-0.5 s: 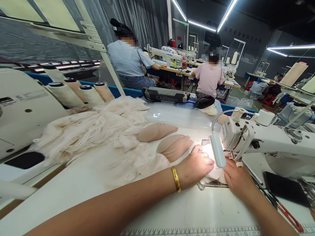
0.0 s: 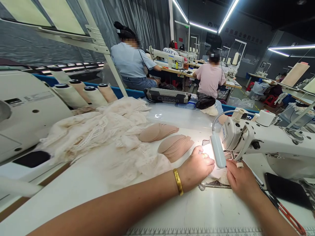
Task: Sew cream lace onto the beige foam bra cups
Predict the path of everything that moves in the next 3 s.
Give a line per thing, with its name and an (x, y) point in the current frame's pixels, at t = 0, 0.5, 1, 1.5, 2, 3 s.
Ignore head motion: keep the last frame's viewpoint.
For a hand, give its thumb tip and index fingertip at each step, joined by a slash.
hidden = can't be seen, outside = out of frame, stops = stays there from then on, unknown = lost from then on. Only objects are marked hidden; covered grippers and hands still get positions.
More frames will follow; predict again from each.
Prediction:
beige foam bra cup with cream lace: (217, 171) (218, 172) (217, 171) (214, 164) (212, 172) (192, 203)
right hand: (230, 169)/(222, 162) (231, 165)/(227, 163) (231, 167)/(226, 165) (227, 175)/(219, 176) (226, 171)/(218, 170) (198, 204)/(200, 175)

